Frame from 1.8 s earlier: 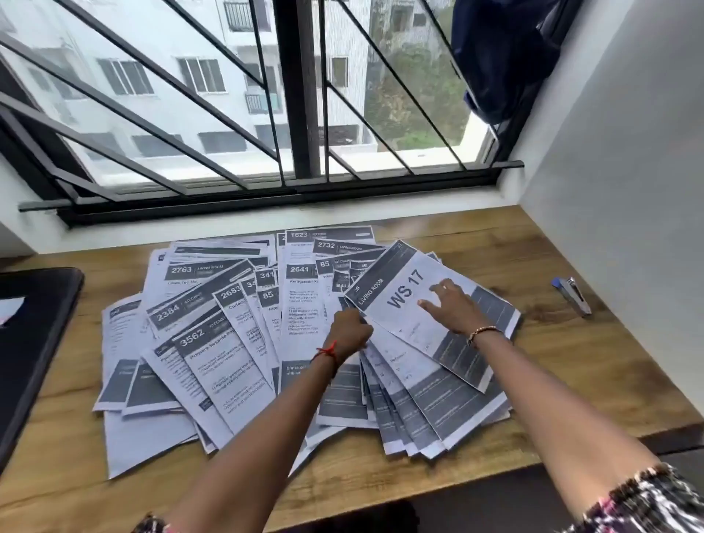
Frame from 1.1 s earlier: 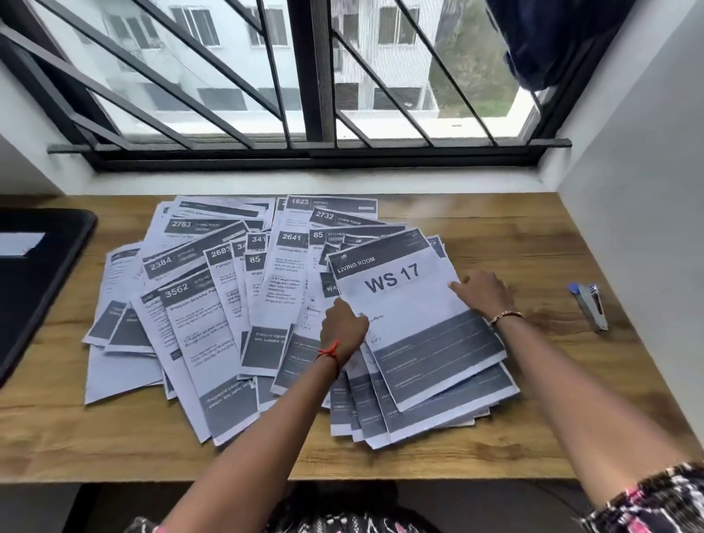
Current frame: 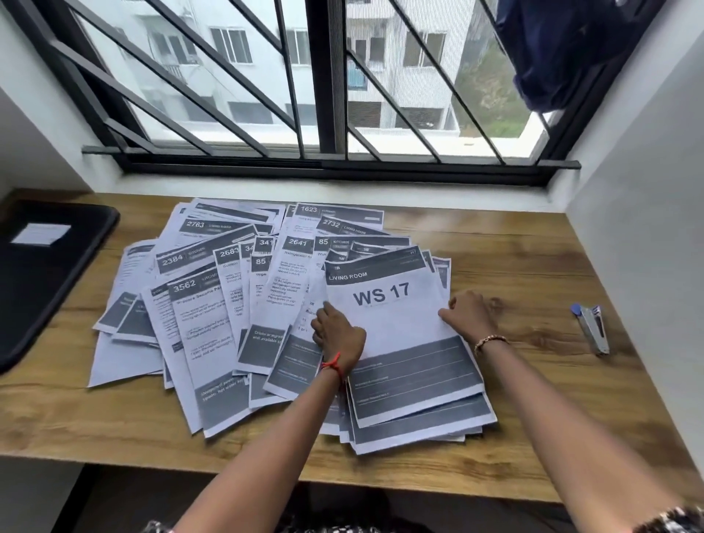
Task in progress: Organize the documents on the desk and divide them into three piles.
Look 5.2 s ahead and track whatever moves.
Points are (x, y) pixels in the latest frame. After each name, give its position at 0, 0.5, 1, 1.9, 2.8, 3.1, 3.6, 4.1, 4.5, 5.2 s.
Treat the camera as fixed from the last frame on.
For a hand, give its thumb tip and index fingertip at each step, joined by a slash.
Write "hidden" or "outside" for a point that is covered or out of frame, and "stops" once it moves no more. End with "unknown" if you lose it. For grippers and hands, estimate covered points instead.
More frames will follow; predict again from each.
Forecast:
stack of printed documents with WS 17 cover sheet: (399, 335) (398, 321) (395, 315) (350, 313) (320, 306) (324, 298) (326, 282) (318, 275) (309, 277) (295, 292)
left hand: (354, 330)/(328, 305) (348, 314)/(333, 297) (347, 296)/(341, 283) (317, 305)/(293, 276) (285, 297)/(267, 267) (284, 293)/(271, 258) (289, 274)/(273, 241) (286, 265)/(264, 235) (273, 268)/(258, 239) (245, 290)/(218, 269)
right hand: (444, 314)/(454, 320) (431, 307)/(441, 313) (425, 301)/(442, 300) (376, 300)/(405, 302) (356, 285)/(389, 274) (357, 281)/(380, 266) (351, 259)/(371, 245) (352, 256)/(369, 241) (354, 248)/(362, 242) (322, 274)/(337, 255)

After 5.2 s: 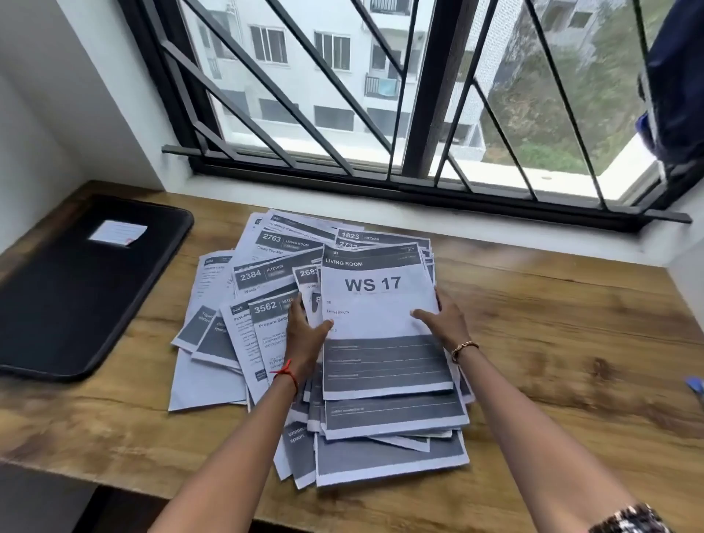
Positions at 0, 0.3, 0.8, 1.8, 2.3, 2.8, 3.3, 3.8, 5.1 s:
stack of printed documents with WS 17 cover sheet: (381, 327) (363, 336) (343, 340) (294, 348) (299, 348) (300, 338) (308, 322) (316, 322) (328, 206)
left hand: (331, 320)/(301, 293) (330, 334)/(293, 300) (302, 340)/(290, 306) (255, 342)/(235, 307) (259, 346)/(233, 311) (262, 333)/(240, 294) (269, 313)/(261, 288) (269, 307)/(255, 294) (279, 178)/(276, 179)
right hand: (411, 312)/(425, 290) (401, 327)/(415, 294) (381, 337)/(391, 295) (326, 322)/(344, 290) (328, 328)/(355, 300) (330, 324)/(359, 297) (339, 305)/(360, 290) (344, 301)/(354, 294) (371, 202)/(384, 184)

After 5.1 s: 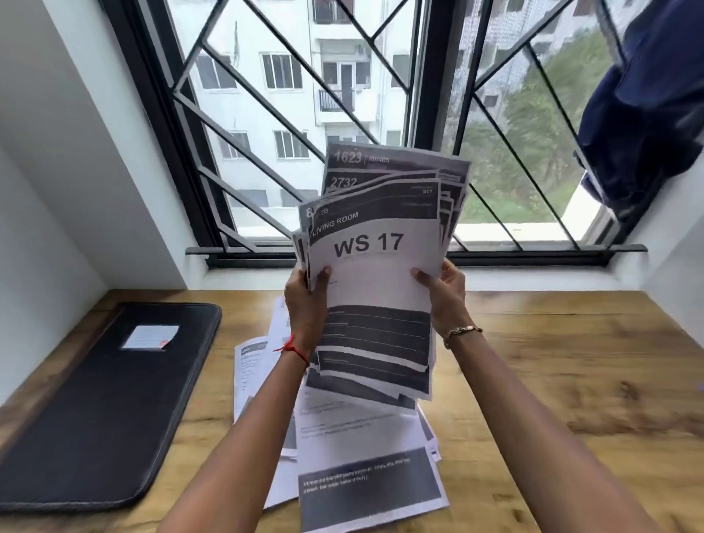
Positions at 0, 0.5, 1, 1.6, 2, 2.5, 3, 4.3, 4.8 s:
stack of printed documents with WS 17 cover sheet: (372, 280) (373, 303) (377, 284) (380, 279) (383, 263) (377, 292) (383, 263) (401, 283) (455, 308)
left hand: (329, 264)/(322, 264) (340, 293)/(315, 278) (340, 266)/(332, 260) (349, 279)/(333, 271) (348, 262)/(334, 255) (343, 308)/(328, 292) (353, 270)/(338, 266) (365, 285)/(364, 283) (427, 320)/(416, 307)
right hand: (408, 272)/(415, 256) (395, 297)/(408, 284) (404, 279)/(411, 278) (414, 282)/(423, 303) (417, 267)/(425, 283) (397, 302)/(410, 303) (407, 276)/(418, 271) (436, 295)/(443, 302) (491, 315)/(502, 310)

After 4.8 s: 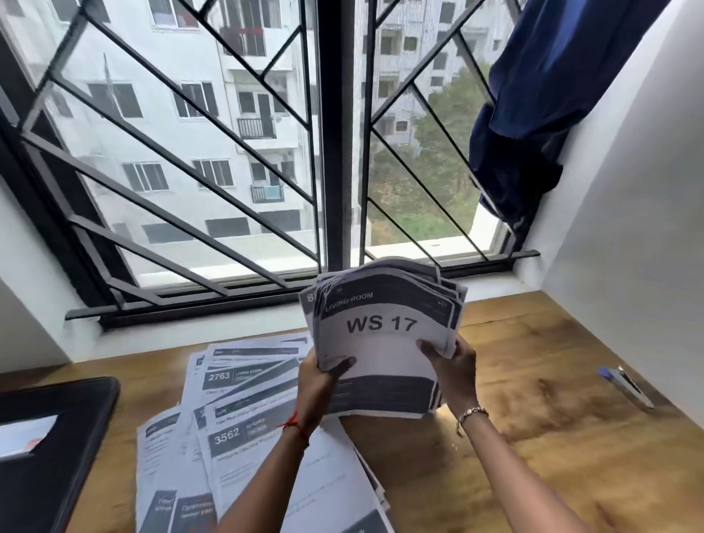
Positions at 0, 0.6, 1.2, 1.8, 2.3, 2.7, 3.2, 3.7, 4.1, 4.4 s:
stack of printed documents with WS 17 cover sheet: (383, 341) (387, 336) (383, 359) (402, 417) (402, 413) stops
left hand: (356, 358)/(344, 345) (353, 345)/(349, 337) (344, 360)/(336, 349) (358, 389)/(350, 378) (358, 365)/(358, 357) (426, 423)/(399, 356) (433, 499)/(419, 430) (359, 370)/(333, 356) (357, 381)/(349, 366) (353, 382)/(349, 372)
right hand: (417, 342)/(427, 336) (416, 342)/(426, 340) (409, 365)/(424, 344) (439, 377)/(447, 367) (431, 355)/(431, 353) (400, 335)/(401, 319) (388, 339)/(389, 334) (451, 348)/(454, 345) (451, 383)/(459, 373) (449, 393)/(462, 379)

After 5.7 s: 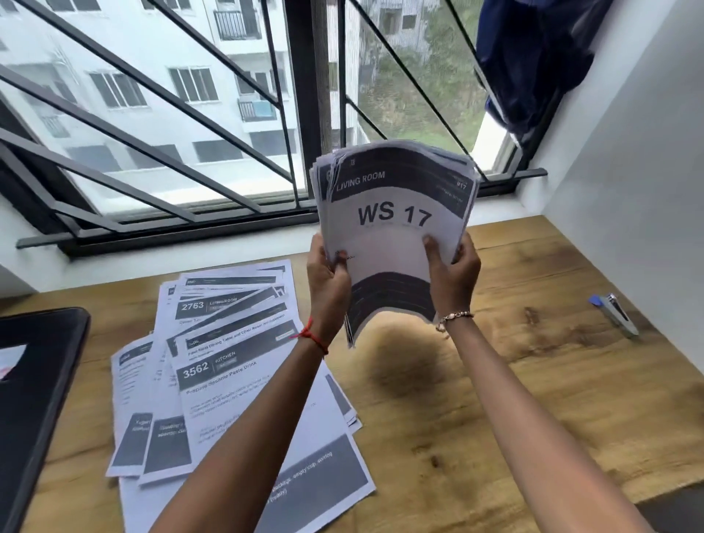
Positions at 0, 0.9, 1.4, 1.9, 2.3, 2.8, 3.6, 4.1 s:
stack of printed documents with WS 17 cover sheet: (392, 236) (360, 320) (280, 393) (278, 408) (271, 406) (254, 392) (239, 373) (233, 367)
left hand: (343, 251)/(341, 234) (309, 323)/(315, 305) (225, 401)/(226, 392) (212, 421)/(206, 401) (205, 419)/(200, 395) (189, 388)/(196, 351) (177, 362)/(174, 334) (178, 346)/(160, 324)
right hand: (425, 237)/(440, 234) (388, 302)/(393, 290) (299, 360)/(312, 350) (294, 378)/(307, 357) (284, 371)/(308, 341) (292, 347)/(297, 328) (277, 338)/(296, 325) (275, 330)/(278, 317)

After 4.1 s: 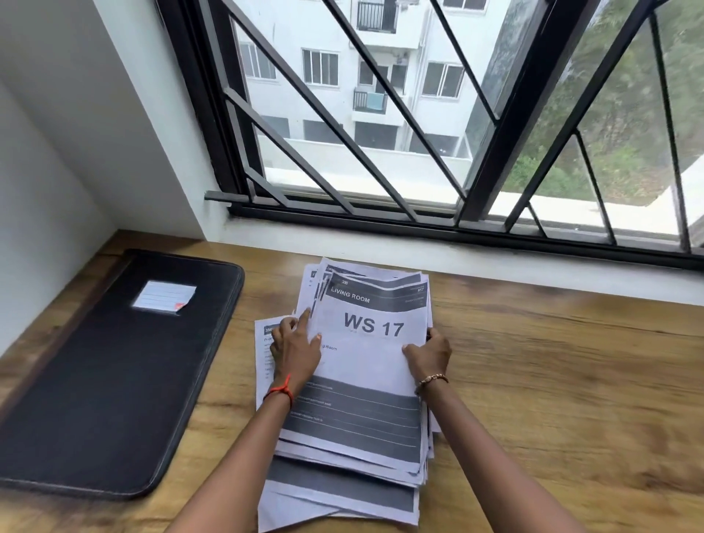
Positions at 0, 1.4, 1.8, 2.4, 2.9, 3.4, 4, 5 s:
stack of printed documents with WS 17 cover sheet: (361, 371) (346, 375) (352, 380) (378, 358) (344, 392) (337, 400) (355, 372) (348, 357)
left hand: (317, 333)/(305, 306) (292, 347)/(290, 341) (300, 352)/(297, 346) (325, 327)/(322, 332) (289, 370)/(284, 380) (281, 381)/(275, 375) (302, 340)/(298, 333) (316, 328)/(301, 322)
right hand: (409, 348)/(413, 335) (380, 341)/(378, 329) (390, 348)/(391, 336) (408, 333)/(409, 318) (371, 359)/(375, 343) (359, 366)/(377, 338) (391, 348)/(396, 324) (390, 335)/(403, 336)

